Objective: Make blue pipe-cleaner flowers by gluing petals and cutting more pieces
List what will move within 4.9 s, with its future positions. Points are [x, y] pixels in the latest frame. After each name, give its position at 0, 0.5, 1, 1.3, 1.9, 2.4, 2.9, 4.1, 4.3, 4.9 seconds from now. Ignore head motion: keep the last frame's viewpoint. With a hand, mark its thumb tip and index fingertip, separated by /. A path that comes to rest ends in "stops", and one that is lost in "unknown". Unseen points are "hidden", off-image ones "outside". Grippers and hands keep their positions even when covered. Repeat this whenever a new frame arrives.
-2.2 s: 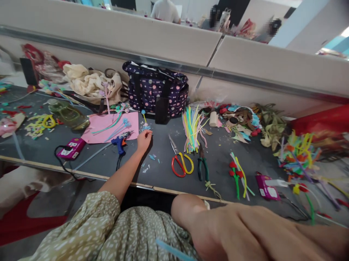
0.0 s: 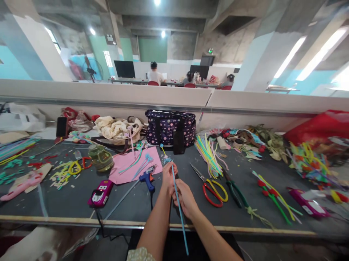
long light-blue pipe cleaner: [180, 209] [167, 203] [169, 201] [170, 198] [173, 196] [175, 198] [175, 198] [176, 193] stops
small bunch of blue pipe-cleaner snippets: hidden hidden [184, 184] [186, 184] [187, 180] [189, 173] [186, 169] stops
left hand: [173, 161]/[174, 167] [169, 161]/[169, 167] [170, 162]/[170, 167] [173, 161]/[173, 167] [176, 159]/[178, 165] [180, 162]/[180, 166] [181, 164]/[181, 167] stops
right hand: [175, 181]/[175, 187] [178, 203]/[173, 199] [191, 186]/[186, 185] [198, 184]/[195, 182] [188, 182]/[185, 179] [194, 180]/[192, 179] [194, 178]/[189, 176] [210, 187]/[205, 178] [211, 189]/[205, 179] [212, 190]/[209, 180]

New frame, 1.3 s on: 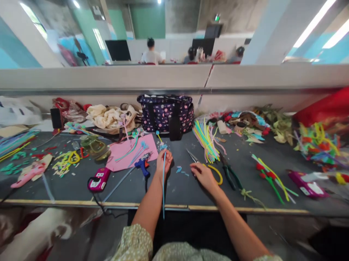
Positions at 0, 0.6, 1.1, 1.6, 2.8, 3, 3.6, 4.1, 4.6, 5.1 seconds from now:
long light-blue pipe cleaner: [164, 184] [166, 182] [168, 183] [169, 184] [170, 179] [170, 178] [170, 177] [170, 176] stops
scissors with red and yellow handles: [206, 169] [206, 169] [206, 169] [206, 169] [202, 171] [203, 170] [202, 169] [205, 162] [195, 157] [189, 150]
small bunch of blue pipe-cleaner snippets: [181, 170] [180, 167] [181, 160] [177, 157] stops
left hand: [166, 148]/[167, 155] [170, 147]/[172, 152] [174, 149]/[175, 153] [175, 151]/[175, 154] [176, 151]/[176, 154] [177, 151]/[176, 154] [176, 151]/[176, 153] [177, 152]/[176, 156] [178, 153]/[176, 157] [175, 148]/[174, 153]
right hand: [192, 170]/[189, 168] [181, 169]/[179, 165] [188, 166]/[186, 165] [188, 164]/[184, 162] [205, 172]/[200, 164] [205, 174]/[201, 165] [206, 175]/[204, 165] [206, 167]/[205, 161] [193, 160]/[188, 157] [187, 153]/[184, 149]

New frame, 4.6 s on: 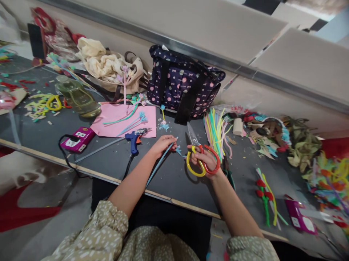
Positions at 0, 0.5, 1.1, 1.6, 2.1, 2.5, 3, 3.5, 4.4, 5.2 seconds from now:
long light-blue pipe cleaner: [161, 161] [162, 159] [163, 162] [161, 161] [162, 164] [165, 168] [164, 169] [167, 166] stops
scissors with red and yellow handles: [200, 152] [194, 141] [205, 155] [200, 142] [206, 158] [207, 173] [209, 171] [207, 167] [209, 166] [212, 164]
left hand: [180, 139]/[175, 143] [177, 133]/[175, 137] [180, 135]/[177, 141] [178, 133]/[174, 139] [181, 137]/[178, 142] [185, 143]/[182, 146] [186, 147]/[184, 149] [189, 150]/[185, 153] [187, 151]/[183, 154] [188, 151]/[183, 156]
right hand: [194, 155]/[190, 148] [191, 143]/[187, 137] [201, 156]/[196, 148] [196, 142]/[195, 138] [201, 162]/[198, 150] [202, 180]/[198, 169] [201, 176]/[198, 171] [197, 173]/[194, 169] [198, 170]/[194, 167] [202, 171]/[198, 170]

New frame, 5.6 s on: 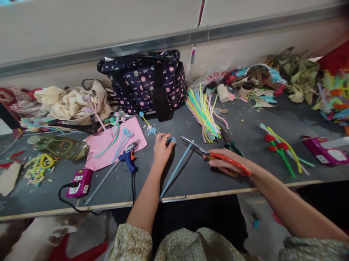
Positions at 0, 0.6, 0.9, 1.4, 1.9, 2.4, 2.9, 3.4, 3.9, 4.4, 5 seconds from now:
long light-blue pipe cleaner: [177, 169] [179, 168] [177, 170] [174, 171] [173, 171] [173, 171] [172, 175] [170, 173] stops
scissors with red and yellow handles: [213, 155] [215, 156] [213, 156] [209, 157] [207, 155] [206, 155] [207, 156] [203, 157] [214, 144] [218, 155] [216, 154]
small bunch of blue pipe-cleaner snippets: [171, 140] [164, 142] [160, 143] [156, 147] stops
left hand: [174, 142]/[172, 136] [163, 143]/[165, 144] [166, 140]/[167, 143] [187, 148]/[185, 153] [186, 149]/[184, 155] [186, 151]/[183, 154] [186, 154]/[183, 155] [184, 150]/[182, 151] [181, 145]/[180, 147] stops
right hand: [210, 163]/[206, 161] [212, 161]/[207, 160] [210, 162]/[207, 161] [205, 163]/[205, 162] [203, 161]/[205, 161] [203, 162]/[204, 161] [204, 163]/[205, 163] [201, 166]/[204, 166] [206, 148]/[213, 148] [212, 161]/[217, 160] [214, 159]/[211, 154]

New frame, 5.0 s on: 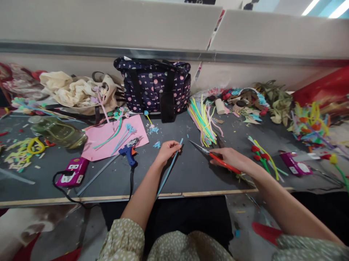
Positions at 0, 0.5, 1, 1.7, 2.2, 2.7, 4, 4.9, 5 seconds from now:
scissors with red and yellow handles: [213, 156] [208, 151] [212, 156] [204, 158] [204, 158] [202, 156] [197, 159] [207, 160] [205, 160]
right hand: [211, 160]/[208, 157] [206, 155]/[204, 151] [208, 161]/[202, 154] [203, 165]/[199, 161] [203, 164]/[198, 160] [202, 163]/[199, 161] [200, 165]/[194, 162] [205, 166]/[203, 164] [204, 167]/[202, 165]

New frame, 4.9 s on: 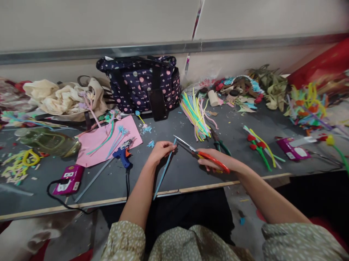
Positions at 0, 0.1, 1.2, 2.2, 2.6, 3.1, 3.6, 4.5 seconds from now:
long light-blue pipe cleaner: [165, 170] [164, 169] [164, 166] [172, 151] [187, 150] [192, 140] [196, 136] [196, 136]
scissors with red and yellow handles: [200, 154] [198, 155] [197, 155] [196, 151] [195, 152] [208, 141] stops
left hand: [178, 146]/[176, 149] [178, 146]/[176, 149] [179, 147]/[177, 151] [178, 148]/[176, 150] [177, 146]/[175, 148] [167, 135]/[166, 131] [174, 123]/[172, 124] [178, 118]/[179, 118]
right hand: [198, 161]/[197, 159] [197, 163]/[196, 160] [195, 162]/[193, 160] [196, 157]/[192, 155] [195, 159]/[190, 157] [204, 141]/[196, 138] [206, 140]/[196, 136] [208, 138]/[199, 133]

